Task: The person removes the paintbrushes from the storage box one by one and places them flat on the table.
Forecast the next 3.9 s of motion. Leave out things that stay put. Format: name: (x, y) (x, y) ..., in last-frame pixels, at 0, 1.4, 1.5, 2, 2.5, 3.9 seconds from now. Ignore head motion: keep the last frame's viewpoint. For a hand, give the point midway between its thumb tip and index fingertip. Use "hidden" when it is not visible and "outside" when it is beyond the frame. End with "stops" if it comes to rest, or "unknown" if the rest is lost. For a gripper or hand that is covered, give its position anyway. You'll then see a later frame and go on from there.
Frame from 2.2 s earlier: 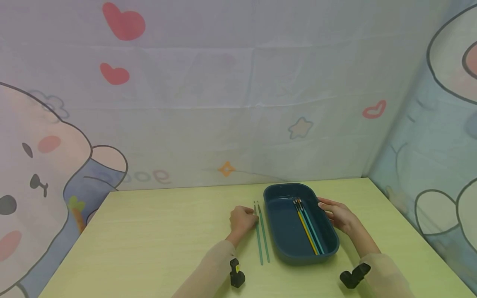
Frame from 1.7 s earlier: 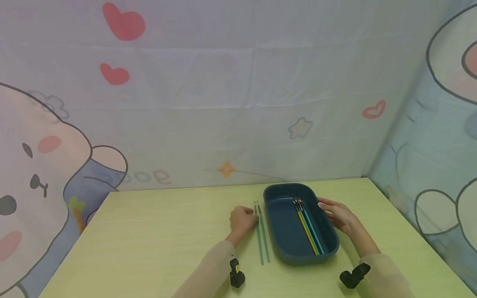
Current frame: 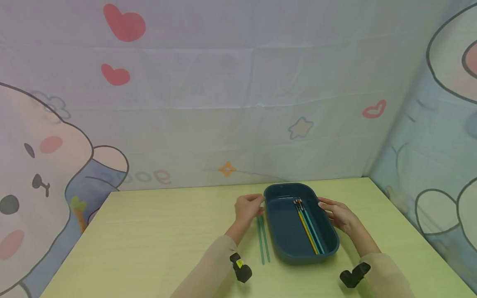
left hand: (260, 192) (274, 191) (276, 191) (282, 191) (286, 192) (294, 199)

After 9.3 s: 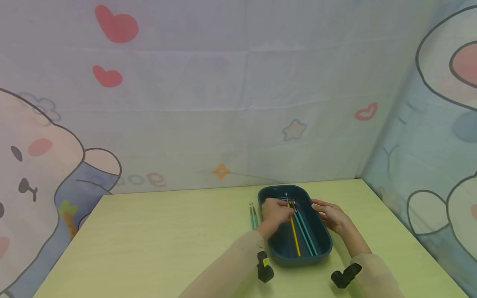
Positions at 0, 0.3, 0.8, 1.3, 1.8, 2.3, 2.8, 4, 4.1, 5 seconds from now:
yellow paintbrush: (293, 225) (292, 223) (287, 220) (281, 220) (272, 223) (264, 227) (258, 231) (251, 235) stops
left hand: (286, 204) (284, 202) (279, 199) (275, 198) (266, 201) (259, 204) (252, 207) (245, 213) stops

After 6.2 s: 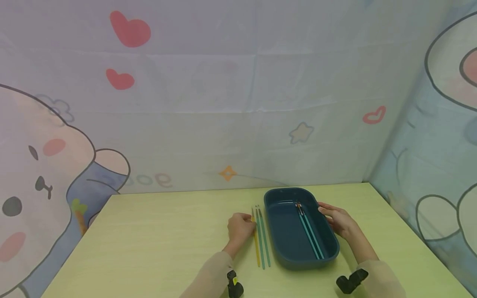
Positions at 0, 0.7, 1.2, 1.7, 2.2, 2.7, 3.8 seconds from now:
left hand: (249, 215) (253, 206) (257, 199) (264, 196) (272, 194) (278, 195) (289, 198)

